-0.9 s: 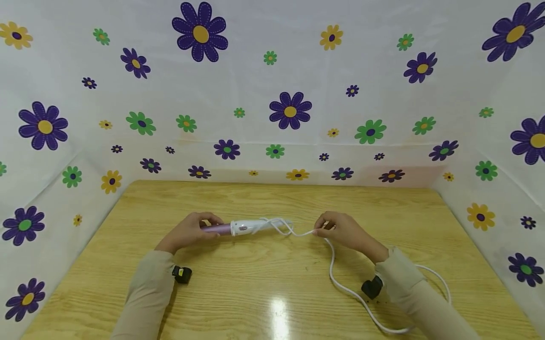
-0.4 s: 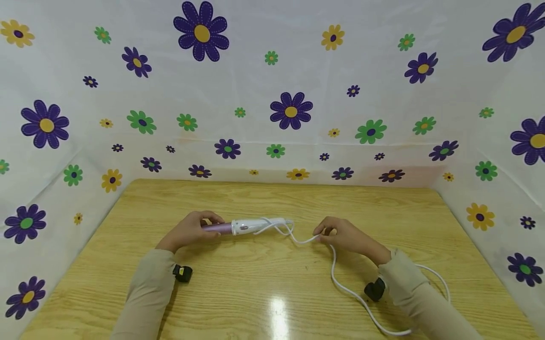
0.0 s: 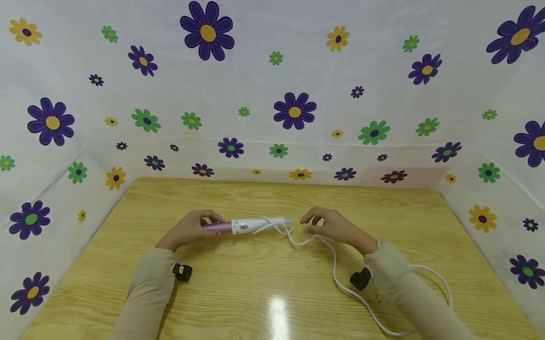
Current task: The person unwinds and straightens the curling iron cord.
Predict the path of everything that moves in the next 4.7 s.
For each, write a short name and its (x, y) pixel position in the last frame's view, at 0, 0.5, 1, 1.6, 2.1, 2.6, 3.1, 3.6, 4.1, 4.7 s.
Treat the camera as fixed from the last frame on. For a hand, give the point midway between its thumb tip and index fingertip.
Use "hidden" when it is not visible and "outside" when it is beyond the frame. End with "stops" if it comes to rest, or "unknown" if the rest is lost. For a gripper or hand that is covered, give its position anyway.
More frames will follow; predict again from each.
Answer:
purple and white curling iron: (242, 226) (242, 228) (242, 226) (239, 222) (234, 222) (201, 221) (174, 230) (176, 233) stops
white power cord: (335, 262) (341, 231) (340, 231) (352, 232) (344, 243) (357, 235) (353, 236) (352, 236) (341, 236) (342, 239)
left hand: (226, 227) (226, 228) (227, 227) (225, 225) (220, 225) (190, 224) (163, 232) (166, 236) (171, 221) (240, 210)
right hand: (304, 224) (281, 223) (283, 230) (297, 230) (313, 209) (333, 208) (322, 216) (318, 218) (335, 216) (346, 245)

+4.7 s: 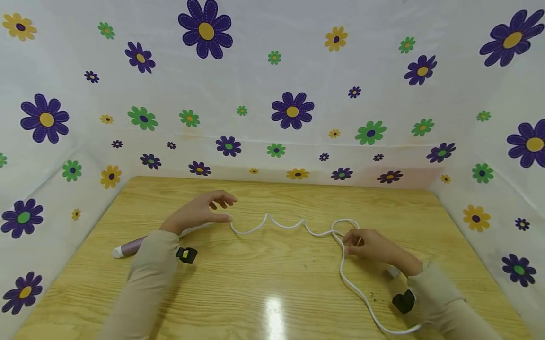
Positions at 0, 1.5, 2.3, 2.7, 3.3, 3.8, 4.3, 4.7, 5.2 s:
white power cord: (339, 238) (339, 207) (338, 206) (338, 209) (338, 209) (338, 211) (336, 211) (329, 209) (321, 203)
left hand: (236, 209) (263, 216) (262, 208) (253, 208) (256, 215) (256, 216) (257, 216) (255, 215) (252, 211)
right hand: (342, 244) (343, 211) (352, 211) (354, 218) (361, 255) (365, 274) (369, 285) (372, 271) (384, 231)

